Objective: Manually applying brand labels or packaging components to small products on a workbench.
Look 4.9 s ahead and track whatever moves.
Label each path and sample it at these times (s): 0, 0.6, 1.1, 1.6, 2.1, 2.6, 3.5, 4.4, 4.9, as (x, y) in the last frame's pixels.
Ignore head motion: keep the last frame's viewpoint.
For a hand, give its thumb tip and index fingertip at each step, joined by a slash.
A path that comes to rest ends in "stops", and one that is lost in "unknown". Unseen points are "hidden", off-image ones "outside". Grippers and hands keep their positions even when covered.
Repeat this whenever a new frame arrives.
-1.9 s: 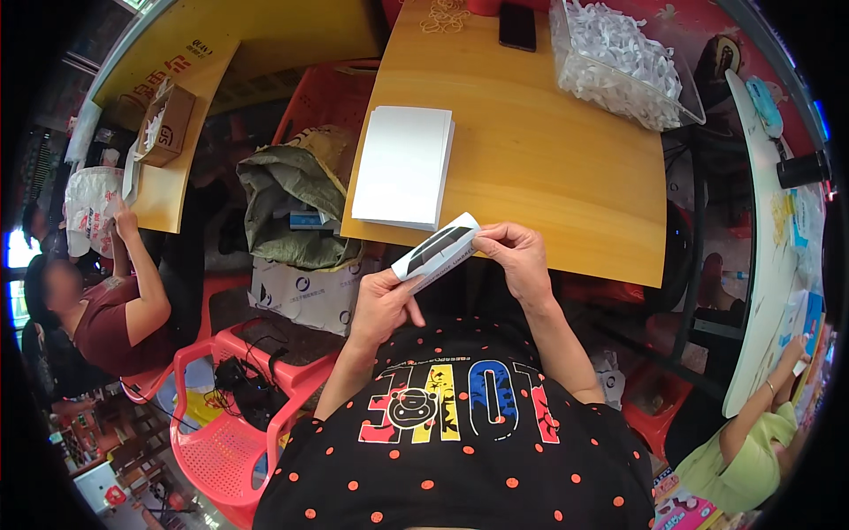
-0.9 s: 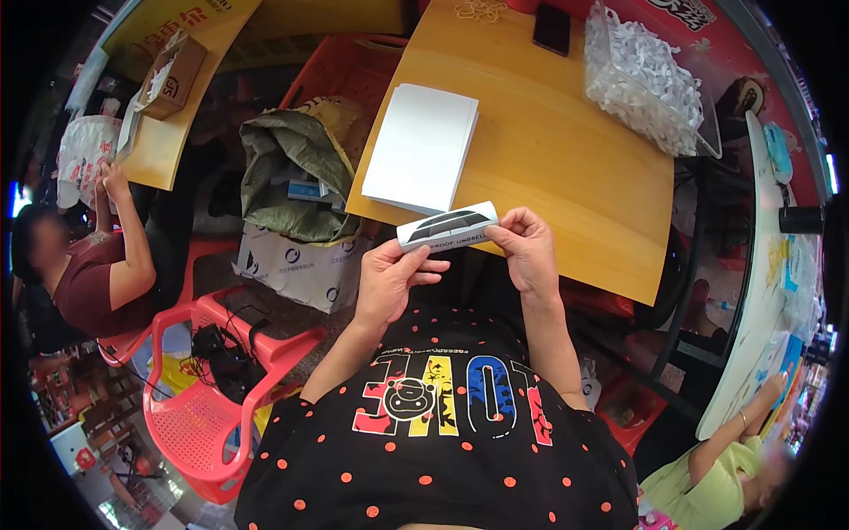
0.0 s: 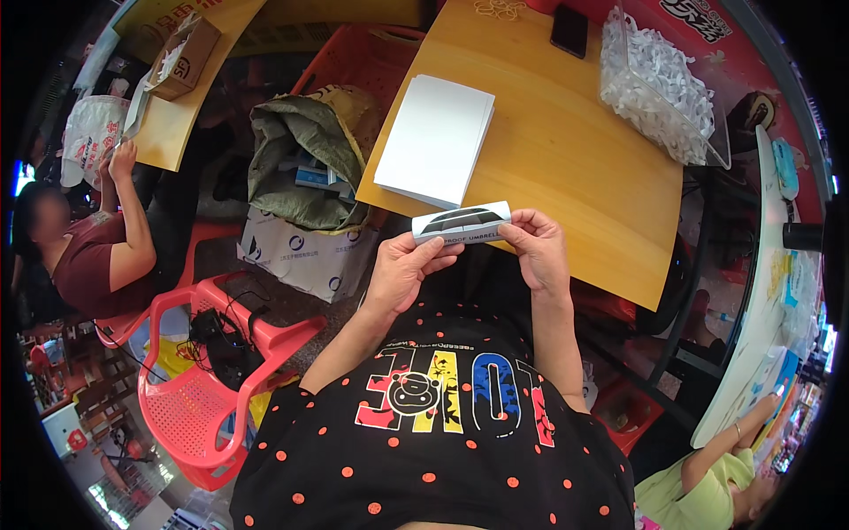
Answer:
printed paper umbrella sleeve: (462, 224) (460, 224) (454, 222) (457, 226) (439, 215) (457, 203) (466, 196) (465, 209) (466, 214)
left hand: (436, 240)/(447, 232) (435, 237)/(450, 229) (431, 235)/(446, 227) (436, 239)/(449, 231) (422, 234)/(434, 222) (442, 229)/(446, 213) (457, 225)/(459, 208) (457, 236)/(456, 222) (455, 242)/(456, 227)

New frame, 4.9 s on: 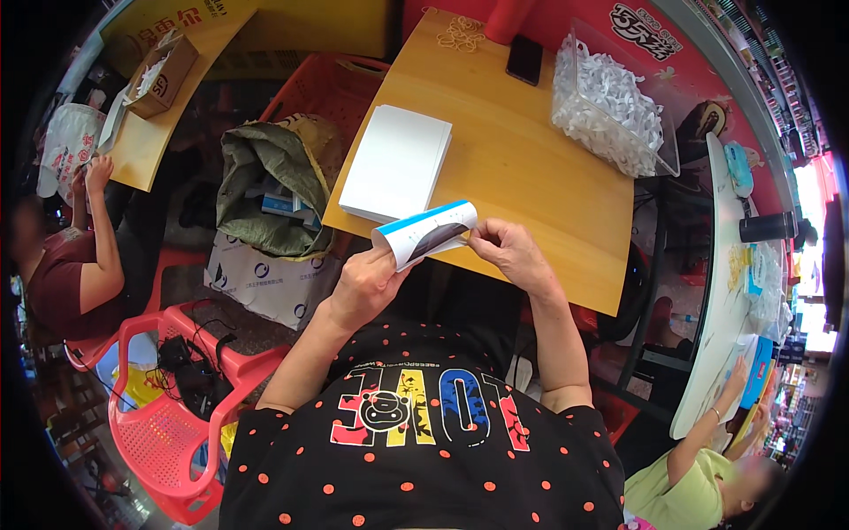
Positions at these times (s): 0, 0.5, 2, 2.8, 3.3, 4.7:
printed paper umbrella sleeve: (426, 235) (428, 226) (420, 221) (428, 224) (398, 250) hidden
left hand: (417, 260)/(417, 245) (419, 250)/(421, 231) (395, 225)/(407, 218) (430, 232)/(419, 222) (364, 261)/(380, 265) (288, 247)/(282, 238)
right hand: (471, 239)/(473, 244) (463, 255)/(475, 226) (471, 221)/(476, 227) (448, 228)/(447, 216) (438, 251)/(433, 258) (420, 228)/(418, 202)

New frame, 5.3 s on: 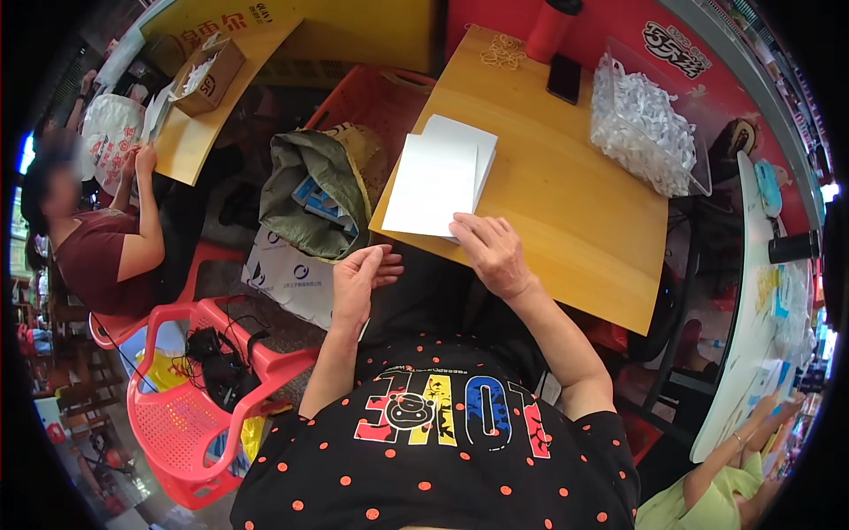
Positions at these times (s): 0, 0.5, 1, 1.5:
printed paper umbrella sleeve: (431, 187) (439, 282) (464, 286) (455, 272)
left hand: (374, 248)/(389, 246) (403, 279)/(416, 250) (431, 312)/(455, 311) (426, 286)/(435, 290)
right hand: (467, 239)/(460, 225) (496, 304)/(495, 298) (498, 270)/(492, 267) (498, 266)/(496, 263)

